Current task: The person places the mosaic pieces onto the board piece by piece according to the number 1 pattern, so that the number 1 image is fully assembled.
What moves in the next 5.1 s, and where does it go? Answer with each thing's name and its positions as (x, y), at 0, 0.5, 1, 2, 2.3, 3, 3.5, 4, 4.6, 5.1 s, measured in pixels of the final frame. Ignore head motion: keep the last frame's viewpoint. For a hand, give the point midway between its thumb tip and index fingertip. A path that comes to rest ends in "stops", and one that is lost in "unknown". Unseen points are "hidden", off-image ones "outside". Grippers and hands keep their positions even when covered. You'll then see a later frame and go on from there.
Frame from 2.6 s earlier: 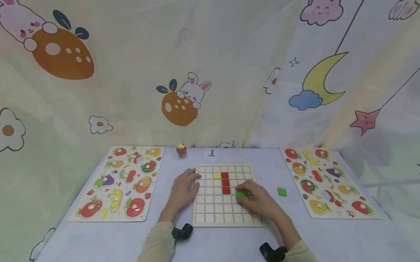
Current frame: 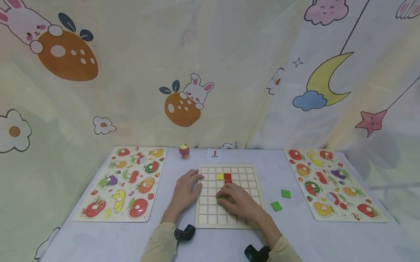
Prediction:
green square mosaic tile: (276, 206) (276, 206) (276, 206) (276, 207) (275, 207) (277, 207) (274, 204) (267, 203) (256, 202) (247, 200)
right hand: (219, 201) (234, 195) (255, 197) (275, 211) (275, 210) (278, 210) (279, 204) (270, 202) (261, 201) (252, 199)

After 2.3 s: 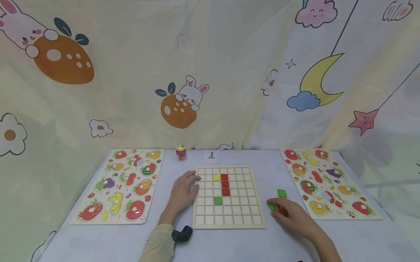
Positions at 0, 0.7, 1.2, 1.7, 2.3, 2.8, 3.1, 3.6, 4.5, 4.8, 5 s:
green square mosaic tile: (271, 206) (273, 206) (270, 203) (263, 202) (252, 201) (244, 199) (241, 199) (234, 199) (229, 201) stops
right hand: (271, 209) (275, 209) (275, 203) (267, 201) (257, 200) (248, 199) (244, 197) (237, 197) (231, 199) stops

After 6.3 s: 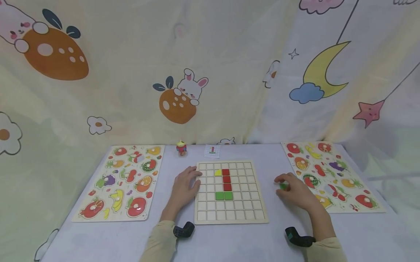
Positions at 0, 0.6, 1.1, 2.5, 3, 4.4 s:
green square mosaic tile: (284, 186) (283, 188) (273, 184) (252, 188) (246, 190) (238, 195)
right hand: (277, 188) (281, 189) (273, 185) (250, 191) (245, 192) (237, 198)

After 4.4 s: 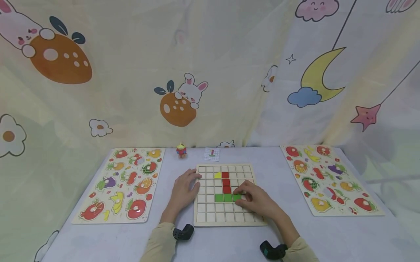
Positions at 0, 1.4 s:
right hand: (236, 200) (265, 183)

